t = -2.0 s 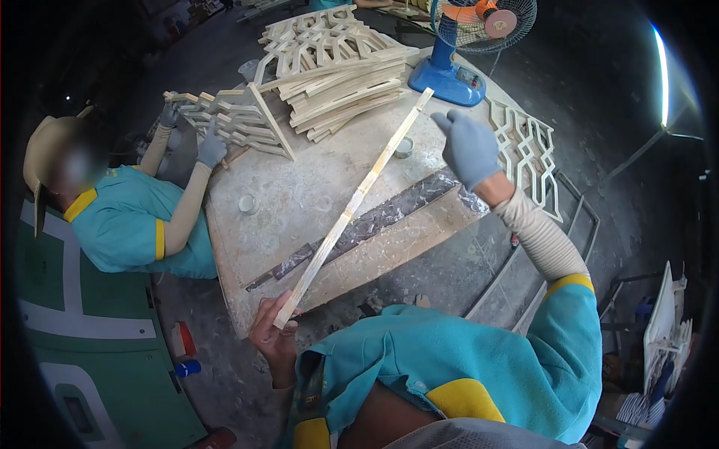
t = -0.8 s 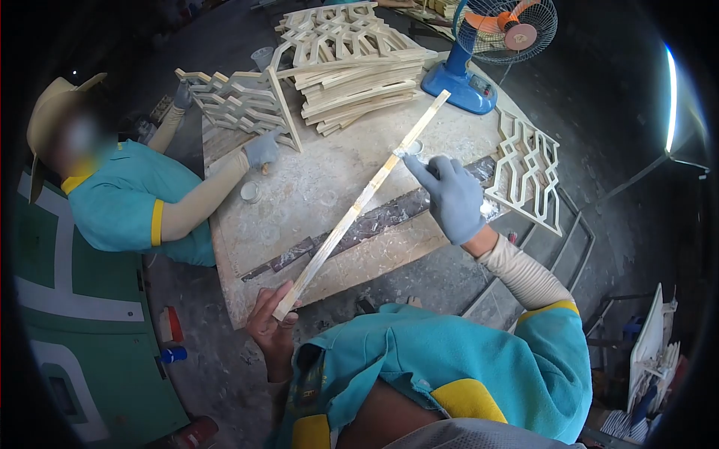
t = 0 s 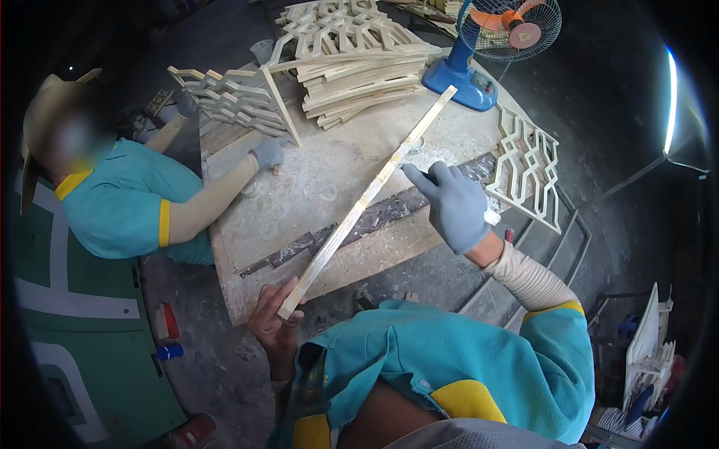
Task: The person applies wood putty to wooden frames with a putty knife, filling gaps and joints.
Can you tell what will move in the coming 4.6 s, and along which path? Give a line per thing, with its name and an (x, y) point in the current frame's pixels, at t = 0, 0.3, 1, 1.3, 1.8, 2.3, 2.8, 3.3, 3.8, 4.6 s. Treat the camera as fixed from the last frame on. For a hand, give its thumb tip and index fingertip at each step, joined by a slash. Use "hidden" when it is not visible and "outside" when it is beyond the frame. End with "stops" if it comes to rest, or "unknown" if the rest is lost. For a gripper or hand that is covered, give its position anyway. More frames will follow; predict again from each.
wooden lattice frame: (367, 196) (367, 198) (366, 197) (368, 195) (371, 199) (375, 199) (375, 196) (373, 193) (378, 190) (380, 216)
small putty knife: (404, 167) (403, 167) (409, 152) (418, 149) (402, 168) (408, 180) (421, 149) (417, 156) hidden hidden
left hand: (304, 311)/(291, 277) (304, 311)/(291, 278) (306, 309)/(292, 275) (309, 306)/(294, 272) (314, 311)/(300, 277) (320, 311)/(303, 276) (318, 308)/(301, 274) (313, 305)/(298, 272) (312, 307)/(296, 275) (341, 336)/(321, 297)
right hand: (438, 187)/(409, 162) (433, 190)/(407, 166) (442, 175)/(414, 151) (449, 170)/(424, 145) (433, 194)/(409, 167) (430, 199)/(414, 173) (449, 182)/(427, 155) (450, 182)/(425, 152) (472, 136)/(449, 121) (469, 127)/(457, 132)

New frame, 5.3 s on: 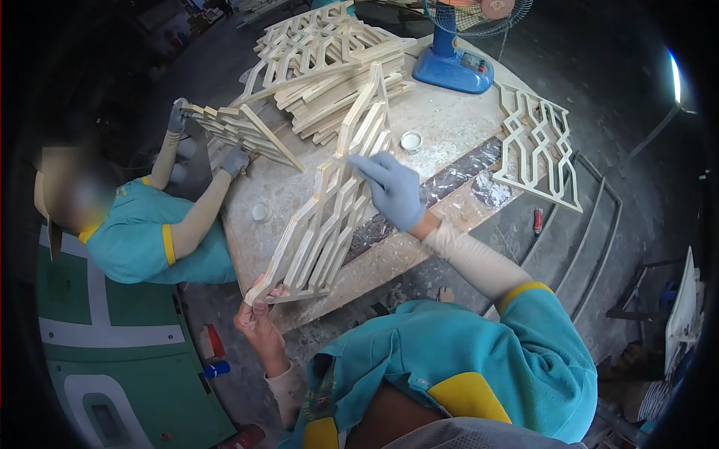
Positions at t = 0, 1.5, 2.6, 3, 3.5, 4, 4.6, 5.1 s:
wooden lattice frame: (334, 202) (332, 229) (335, 228) (335, 226) (334, 227) (332, 221) stops
small putty knife: hidden (396, 153) (393, 172) (379, 190) (397, 159) (435, 146) (426, 145) (420, 145)
left hand: (258, 300)/(262, 277) (243, 333)/(249, 313) (249, 335)/(249, 313) (248, 337)/(248, 311) (246, 338)/(247, 312) (238, 329)/(239, 306) (231, 326)/(234, 305) (228, 324)/(233, 303)
right hand: (376, 161)/(366, 145) (416, 183)/(398, 157) (421, 195)/(397, 169) (413, 204)/(390, 184) (418, 185)/(395, 164) (443, 151)/(435, 146) (415, 133)/(416, 131) (427, 148)/(427, 150)

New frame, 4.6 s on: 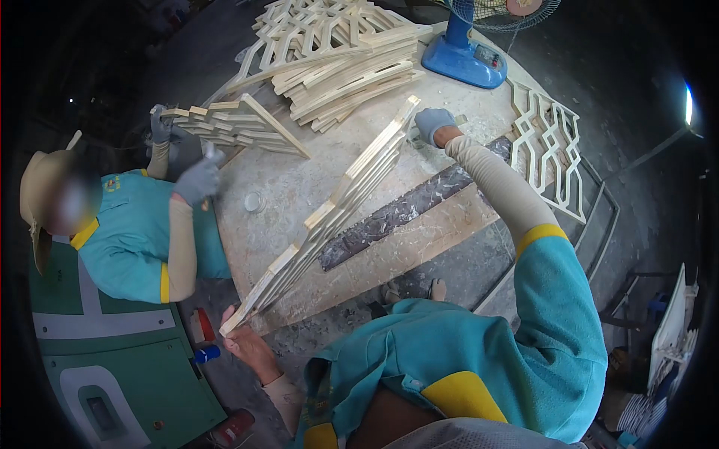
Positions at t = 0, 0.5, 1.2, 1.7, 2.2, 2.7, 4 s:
small putty knife: (436, 144) (428, 141) (390, 161) (383, 178) (384, 180) (403, 164) (403, 153)
left hand: (225, 334)/(227, 309) (223, 332)/(227, 307) (228, 335)/(227, 306) (231, 338)/(231, 308) (233, 339)/(233, 309) (237, 341)/(234, 309) (244, 351)/(246, 320)
right hand: (422, 128)/(423, 125) (435, 145)/(435, 148) (434, 157)/(390, 161) (423, 175)/(383, 176) (425, 182)/(387, 178) (425, 188)/(396, 174) (402, 171)/(401, 160)

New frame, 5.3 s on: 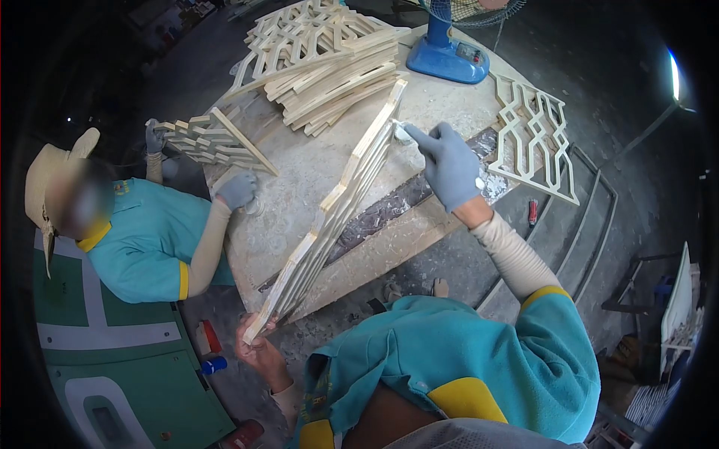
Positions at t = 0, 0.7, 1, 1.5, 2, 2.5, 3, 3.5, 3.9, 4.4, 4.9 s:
small putty knife: (402, 126) (405, 121) (404, 122) (387, 154) (400, 149) (365, 124) (409, 149) (403, 145) (404, 146) (400, 164) (377, 180)
left hand: (256, 342)/(255, 314) (260, 345)/(259, 314) (261, 345)/(260, 314) (257, 342)/(258, 314) (246, 334)/(247, 306) (236, 326)/(243, 300) (239, 330)/(243, 303) (252, 335)/(250, 310) (253, 337)/(253, 313) (248, 332)/(248, 308) (256, 338)/(257, 311)
right hand: (431, 153)/(408, 131) (423, 140)/(408, 131) (422, 140)/(420, 132) (414, 163)/(394, 152) (412, 154)/(407, 151) (370, 141)/(368, 130) (422, 162)/(414, 151) (416, 156)/(405, 146) (415, 157)/(407, 147) (422, 181)/(403, 166) (405, 199)/(381, 183)

